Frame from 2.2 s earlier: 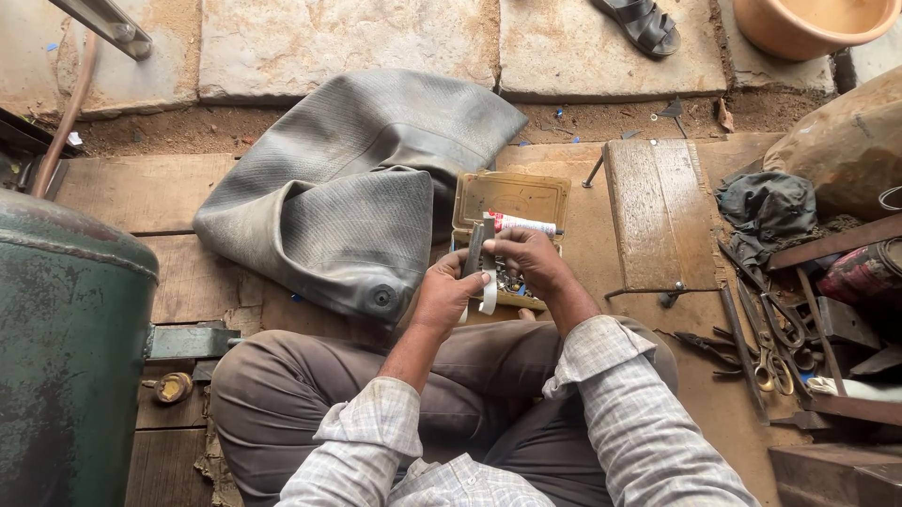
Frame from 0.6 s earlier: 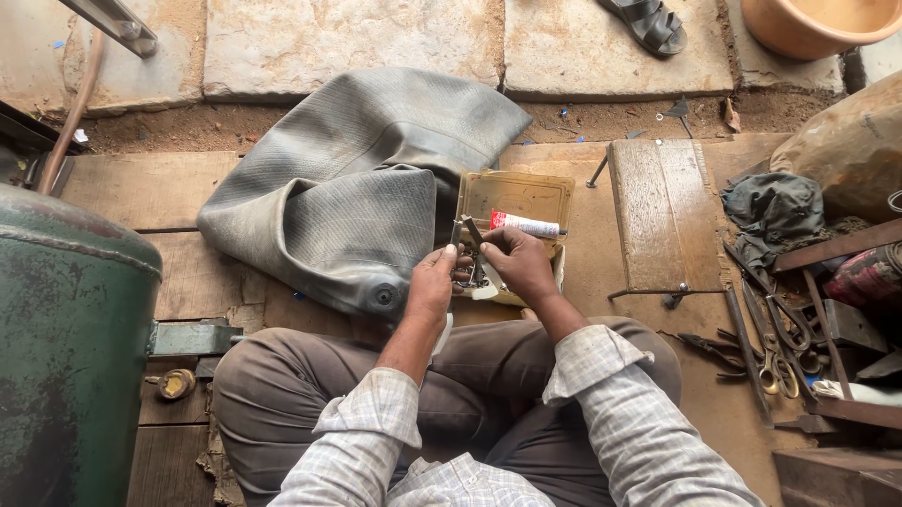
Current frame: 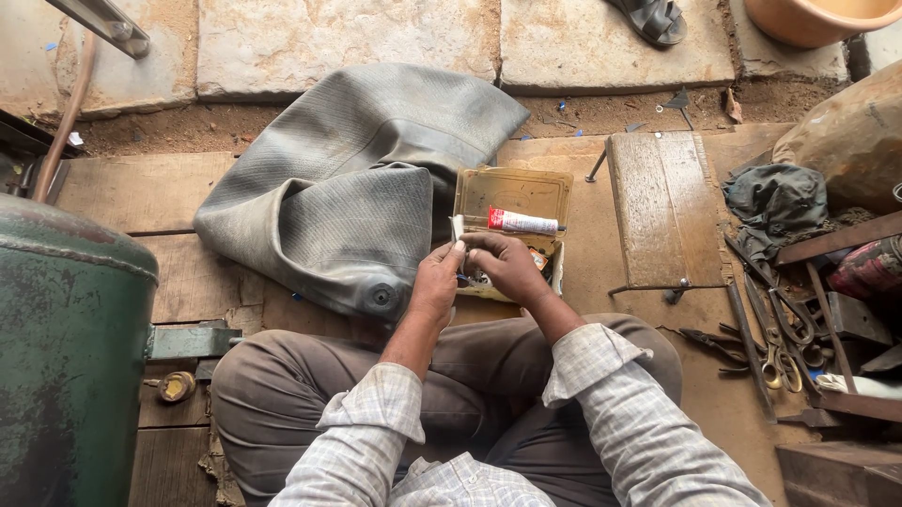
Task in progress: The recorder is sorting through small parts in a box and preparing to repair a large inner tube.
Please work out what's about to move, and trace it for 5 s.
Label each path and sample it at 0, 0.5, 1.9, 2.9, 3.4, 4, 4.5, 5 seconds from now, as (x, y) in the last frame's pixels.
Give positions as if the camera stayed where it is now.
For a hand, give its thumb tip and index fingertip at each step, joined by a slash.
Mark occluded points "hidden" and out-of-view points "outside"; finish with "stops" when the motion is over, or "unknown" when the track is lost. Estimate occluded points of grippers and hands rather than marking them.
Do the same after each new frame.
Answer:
white-backed rubber patch strip: (458, 237) (464, 274) (466, 284) (480, 269) (491, 260) (496, 253) (490, 243) (478, 244)
left hand: (460, 243)/(475, 245) (463, 249)/(481, 254) (464, 242)/(490, 268) (488, 263)/(498, 277) (479, 283)/(485, 299) (462, 290)/(470, 305) (475, 282)/(437, 247) (483, 255)/(487, 257)
right hand: (472, 253)/(463, 239) (486, 234)/(476, 233) (490, 241)/(474, 240) (503, 219)/(501, 224) (528, 204)/(525, 208) (545, 200)/(541, 203) (516, 211)/(511, 213) (488, 227)/(485, 233)

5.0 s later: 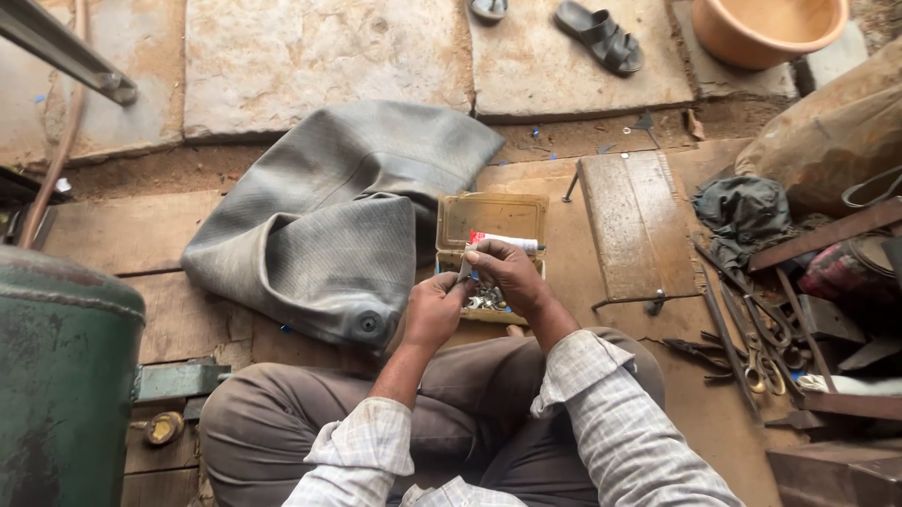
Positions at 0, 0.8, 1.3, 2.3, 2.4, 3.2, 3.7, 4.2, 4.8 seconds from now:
white-backed rubber patch strip: (464, 270) (468, 269) (469, 268) (477, 264) (477, 264) (479, 270) (477, 284) (484, 293) (493, 294)
left hand: (469, 281)/(473, 283) (469, 276)/(477, 286) (459, 281)/(464, 286) (457, 289)/(462, 296) (460, 293)/(465, 296) (454, 286)/(453, 291) (436, 282)/(433, 281) (452, 280)/(447, 270) (481, 302)/(473, 286)
right hand: (473, 253)/(470, 259) (472, 257)/(473, 264) (492, 241)/(492, 244) (489, 245)/(488, 246) (488, 245)/(487, 247) (518, 238)/(519, 238) (527, 269)/(529, 267) (535, 266)/(532, 265) (520, 273)/(508, 260)

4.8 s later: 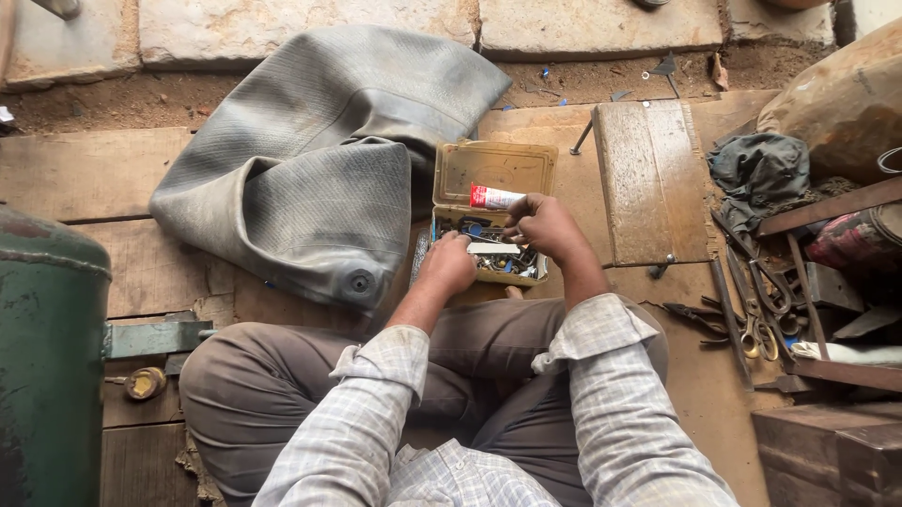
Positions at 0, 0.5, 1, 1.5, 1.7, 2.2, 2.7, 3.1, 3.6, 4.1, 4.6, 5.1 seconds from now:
white-backed rubber patch strip: (488, 248) (459, 249) stops
red and white glue tube: (500, 199) (491, 199) (472, 201) (446, 194) (447, 191) (470, 194) (497, 197) (470, 238) (475, 230) (467, 237) (468, 247) (482, 242)
large grey inner tube: (323, 161) (323, 161) (323, 161) (289, 168) (281, 169) (289, 171) (302, 173) (310, 161) (334, 140) (331, 140) (321, 153) (332, 170)
left hand: (474, 256)/(466, 239) (434, 269)/(430, 252) (300, 284)/(283, 277) (327, 284)/(336, 287) (323, 278)/(330, 283) (323, 274)/(341, 279) (322, 276)/(344, 278) (319, 270)/(344, 274) (321, 257)/(338, 252) (327, 254)/(344, 249) (339, 258)/(361, 256) (355, 264)/(380, 266)
right hand: (517, 227)/(505, 213) (526, 210)/(522, 202) (530, 196)/(529, 190) (517, 195)/(522, 186) (511, 205)/(519, 181) (515, 220)/(521, 191) (527, 215)/(531, 199) (497, 252)/(499, 230) (497, 243)/(487, 228) (487, 247)/(478, 232) (487, 256)/(489, 242) (455, 279)/(456, 267)

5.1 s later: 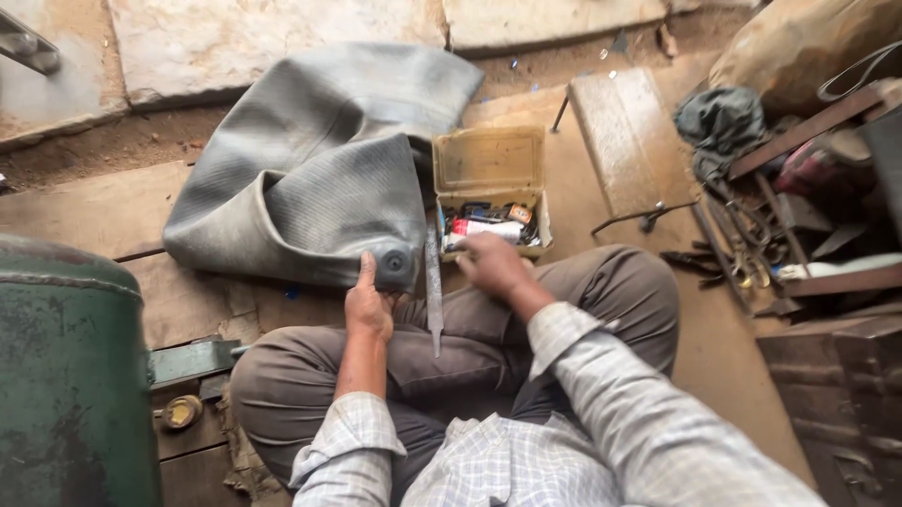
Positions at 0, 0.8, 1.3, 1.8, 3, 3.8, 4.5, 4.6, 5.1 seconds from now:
large grey inner tube: (324, 165) (339, 120) stops
left hand: (363, 253)/(386, 253) (524, 178)/(559, 174) (678, 200)/(690, 202) (719, 239)/(734, 246) (685, 233)/(703, 237) (696, 251)/(719, 266) (697, 254)/(710, 259) (702, 254)/(715, 258) (713, 242)/(729, 252)
right hand: (460, 256)/(459, 245) (579, 244)/(569, 182) (724, 282)/(747, 224) (732, 269)/(751, 236) (720, 265)/(733, 229) (703, 246)/(714, 238) (696, 260)/(711, 243) (701, 258)/(713, 240) (733, 242)/(727, 221)

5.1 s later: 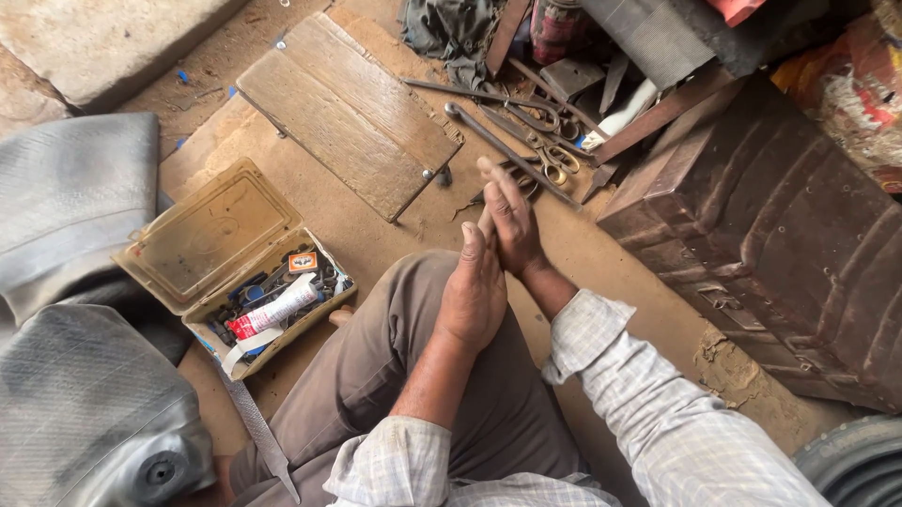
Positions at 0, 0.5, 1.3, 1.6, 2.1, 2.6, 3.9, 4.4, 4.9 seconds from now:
left hand: (464, 227)/(498, 200) (471, 211)/(506, 192) (486, 198)/(523, 189) (485, 205)/(520, 193) (491, 201)/(523, 192) (489, 199)/(518, 189) stops
right hand: (495, 187)/(484, 159) (593, 89)/(613, 75) (595, 80)/(603, 91) (618, 84)/(613, 98) (574, 76)/(585, 55) (569, 81)/(576, 76) (627, 79)/(652, 74) (595, 78)/(614, 80) (529, 186)/(533, 158)

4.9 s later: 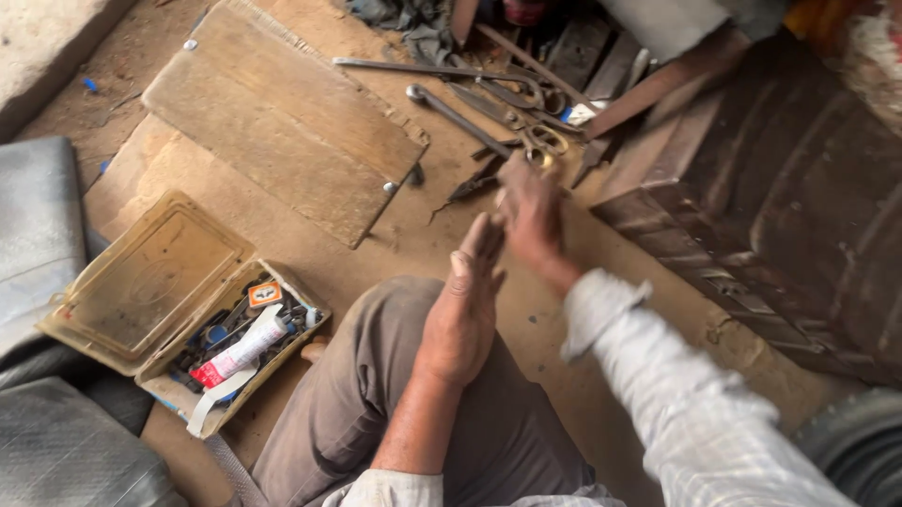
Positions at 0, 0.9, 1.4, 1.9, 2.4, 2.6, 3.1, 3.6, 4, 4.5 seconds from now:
large grey inner tube: (49, 355) (49, 355) (49, 355) outside (32, 378) (20, 388) (7, 445) (43, 415) (52, 410) (55, 405)
left hand: (455, 259)/(489, 218) (355, 312)/(404, 240) outside outside outside outside outside outside outside outside
right hand: (504, 197)/(505, 167) (386, 401)/(389, 296) (184, 501)/(159, 458) (209, 479)/(200, 448) (216, 476)/(207, 447) (208, 474)/(199, 448) (208, 469)/(206, 452) (226, 478)/(234, 453) outside/(249, 488) (257, 506)/(248, 473)

